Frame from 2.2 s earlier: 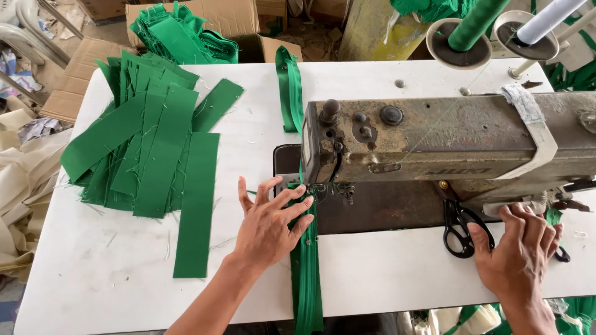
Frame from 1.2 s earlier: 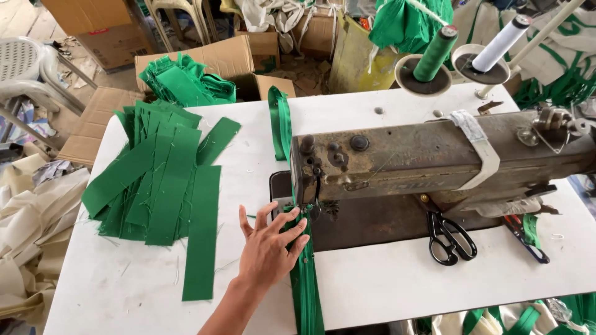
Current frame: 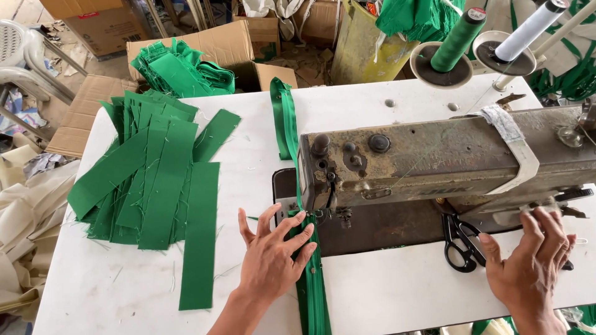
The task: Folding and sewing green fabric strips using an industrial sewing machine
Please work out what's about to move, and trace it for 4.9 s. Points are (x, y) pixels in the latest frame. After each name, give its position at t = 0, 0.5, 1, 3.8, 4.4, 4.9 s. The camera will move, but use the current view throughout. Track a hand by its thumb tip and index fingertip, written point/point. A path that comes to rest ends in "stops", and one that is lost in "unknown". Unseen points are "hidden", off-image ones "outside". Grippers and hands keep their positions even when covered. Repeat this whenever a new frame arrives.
left hand: (313, 244)/(313, 233) (314, 243)/(313, 232) (311, 245)/(312, 230) (304, 270)/(310, 253) (299, 284)/(300, 241) (308, 274)/(302, 219)
right hand: (483, 240)/(525, 214) (480, 239)/(526, 213) (385, 304)/(397, 282) (341, 296)/(334, 302) (326, 263)/(317, 260) (318, 265)/(315, 260)

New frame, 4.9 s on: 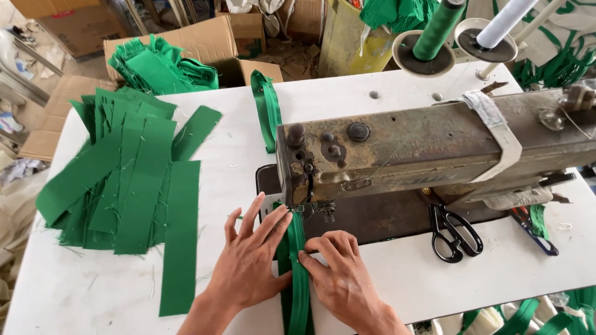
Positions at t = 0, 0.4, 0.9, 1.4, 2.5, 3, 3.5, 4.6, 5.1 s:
long green zipper tape: (296, 233) (296, 224) (295, 222) (294, 224) (289, 216) (294, 219) stops
green fabric strip: (286, 272) (285, 263) (286, 260) (286, 262) (285, 257) (286, 254) (287, 248) stops
left hand: (297, 272)/(288, 215) (301, 271)/(289, 217) (302, 263)/(289, 206) (301, 263)/(288, 206) (298, 248)/(286, 194) (296, 244)/(287, 201) (294, 238)/(287, 202) (288, 244)/(295, 229) (288, 244)/(294, 233)
right hand: (306, 262)/(303, 257) (304, 266)/(296, 256) (307, 261)/(298, 251) (310, 261)/(298, 253) (311, 242)/(296, 234) (312, 243)/(297, 230) (318, 233)/(299, 225) unknown

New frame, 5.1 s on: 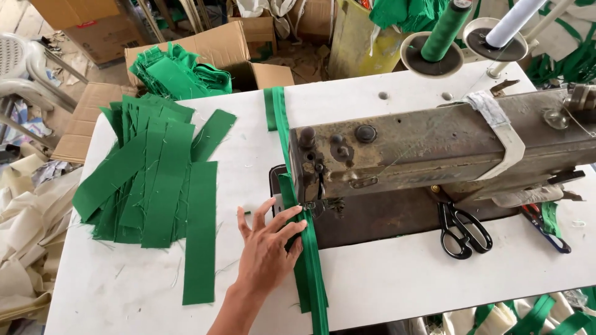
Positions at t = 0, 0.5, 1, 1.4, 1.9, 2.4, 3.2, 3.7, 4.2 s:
left hand: (300, 241)/(306, 230) (300, 240)/(306, 228) (306, 226)/(294, 220) (304, 218)/(301, 217) (295, 225)/(293, 230) (284, 196)/(290, 205) (328, 316)/(326, 294) (315, 304)/(318, 297) (312, 297)/(315, 294)

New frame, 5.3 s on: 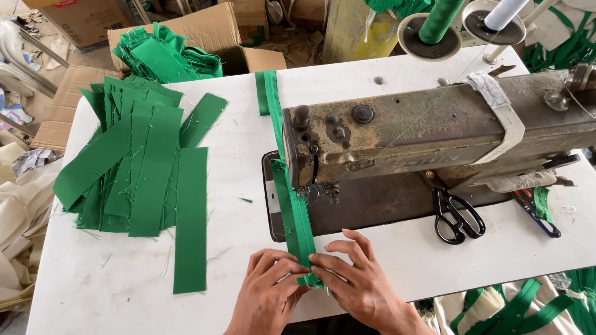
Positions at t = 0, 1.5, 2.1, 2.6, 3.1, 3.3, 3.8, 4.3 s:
long green zipper tape: (296, 194) (295, 193) (295, 184) (291, 175) (290, 169) stops
green fabric strip: (289, 219) (289, 212) (289, 196) (287, 184) (284, 178) (284, 176) stops
left hand: (312, 282)/(310, 279) (289, 188)/(288, 188) (288, 184)/(291, 182) (287, 222)/(300, 206) (294, 217)/(304, 209) (298, 217)/(304, 210) (294, 213)/(303, 211) (295, 212)/(303, 214)
right hand: (318, 273)/(313, 268) (316, 255)/(308, 256) (311, 239)/(304, 235) (313, 224)/(307, 219) (317, 219)/(310, 212) (316, 219)/(309, 211) (318, 221)/(307, 212) (316, 226)/(307, 216)

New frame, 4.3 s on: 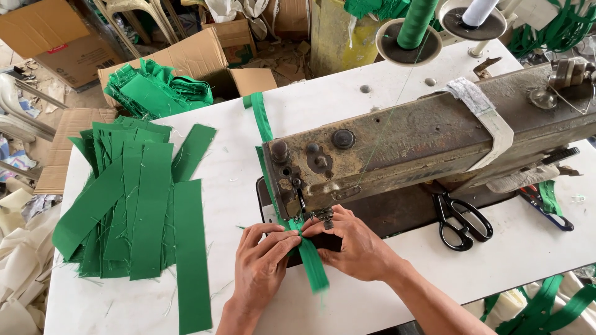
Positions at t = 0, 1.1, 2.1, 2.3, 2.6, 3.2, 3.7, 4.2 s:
long green zipper tape: (277, 191) (277, 190) (276, 188) (288, 218) (292, 219) (277, 195) stops
green fabric strip: (274, 198) (273, 197) (273, 193) (285, 223) (287, 223) (272, 196) stops
left hand: (289, 237)/(297, 239) (291, 242)/(298, 235) (291, 235)/(294, 231) (291, 235)/(294, 232) (292, 237)/(297, 234) (289, 236)/(296, 234) (296, 240)/(296, 237) (288, 260)/(298, 241)
right hand: (313, 249)/(302, 239) (311, 236)/(302, 233) (309, 236)/(300, 223) (306, 236)/(298, 227) (304, 231)/(305, 233) (309, 240)/(303, 234) (305, 240)/(312, 238) (312, 251)/(308, 240)

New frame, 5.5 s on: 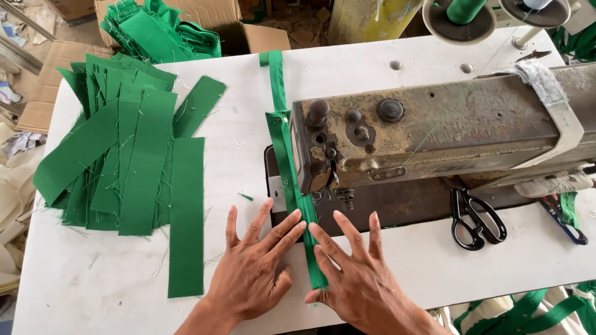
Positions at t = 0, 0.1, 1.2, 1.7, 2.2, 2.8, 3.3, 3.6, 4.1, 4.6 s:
long green zipper tape: (292, 172) (294, 172) (294, 172) (295, 174) (295, 177) (291, 169) (289, 168) (292, 164) (294, 165) (291, 160)
left hand: (286, 269)/(304, 222) (286, 268)/(306, 223) (289, 267)/(305, 223) (289, 266)/(305, 225) (289, 266)/(304, 225) (293, 266)/(303, 224) (282, 264)/(299, 224) (283, 264)/(302, 223) (292, 267)/(303, 225) (302, 263)/(305, 217)
right hand: (302, 300)/(318, 250) (301, 299)/(318, 250) (306, 309)/(316, 254) (333, 277)/(311, 246) (311, 293)/(314, 245) (325, 247)/(318, 226) (333, 245)/(312, 240) (323, 246)/(313, 239) (319, 258)/(308, 240) (318, 250)/(310, 232)

